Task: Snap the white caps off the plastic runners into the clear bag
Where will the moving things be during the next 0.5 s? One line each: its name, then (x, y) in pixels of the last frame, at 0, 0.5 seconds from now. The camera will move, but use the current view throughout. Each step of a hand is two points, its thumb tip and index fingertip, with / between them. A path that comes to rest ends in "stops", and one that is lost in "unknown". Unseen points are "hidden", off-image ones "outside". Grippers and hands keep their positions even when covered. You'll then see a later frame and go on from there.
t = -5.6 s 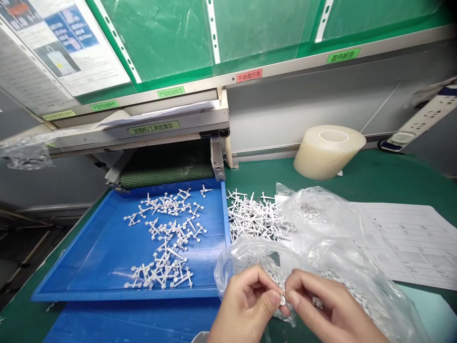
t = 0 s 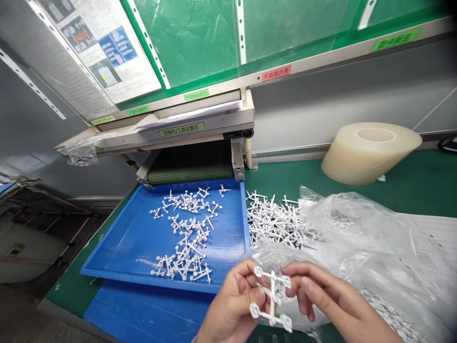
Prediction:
white plastic runner with caps: (272, 298) (290, 314)
left hand: (266, 295)/(261, 286) (289, 315)/(295, 317)
right hand: (294, 276)/(281, 279) (323, 294)/(305, 311)

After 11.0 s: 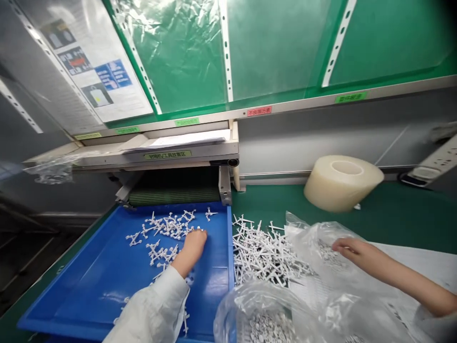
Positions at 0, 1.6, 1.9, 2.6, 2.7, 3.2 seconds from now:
left hand: (213, 238)/(211, 232) outside outside outside outside outside

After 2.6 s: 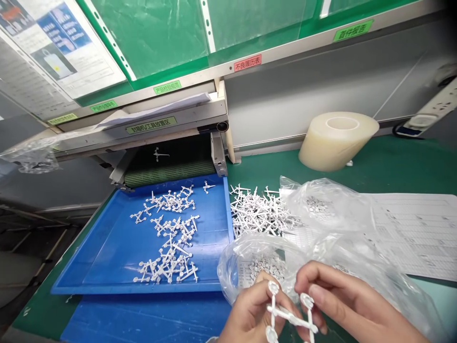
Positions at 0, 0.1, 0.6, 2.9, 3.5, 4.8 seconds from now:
white plastic runner with caps: (291, 317) (296, 326) (287, 308) (258, 290) (279, 313) (254, 254)
left hand: (284, 312)/(297, 331) (291, 316)/(302, 336) (283, 302)/(295, 321) (259, 290)/(269, 288) (270, 297)/(284, 310) (241, 255)/(256, 251)

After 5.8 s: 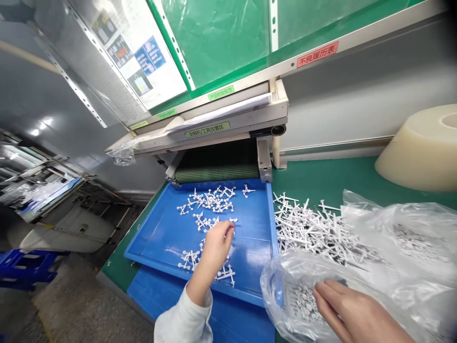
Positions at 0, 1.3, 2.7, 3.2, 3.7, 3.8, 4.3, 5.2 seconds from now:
white plastic runner with caps: (233, 223) outside (339, 313) (330, 325) (318, 307) (317, 301) (340, 319) (332, 314)
left hand: (235, 230)/(239, 231) outside (349, 321)/(348, 328) (325, 315)/(340, 315) (322, 305)/(332, 310) (315, 299)/(325, 304) (342, 317)/(338, 321) (332, 314)/(328, 326)

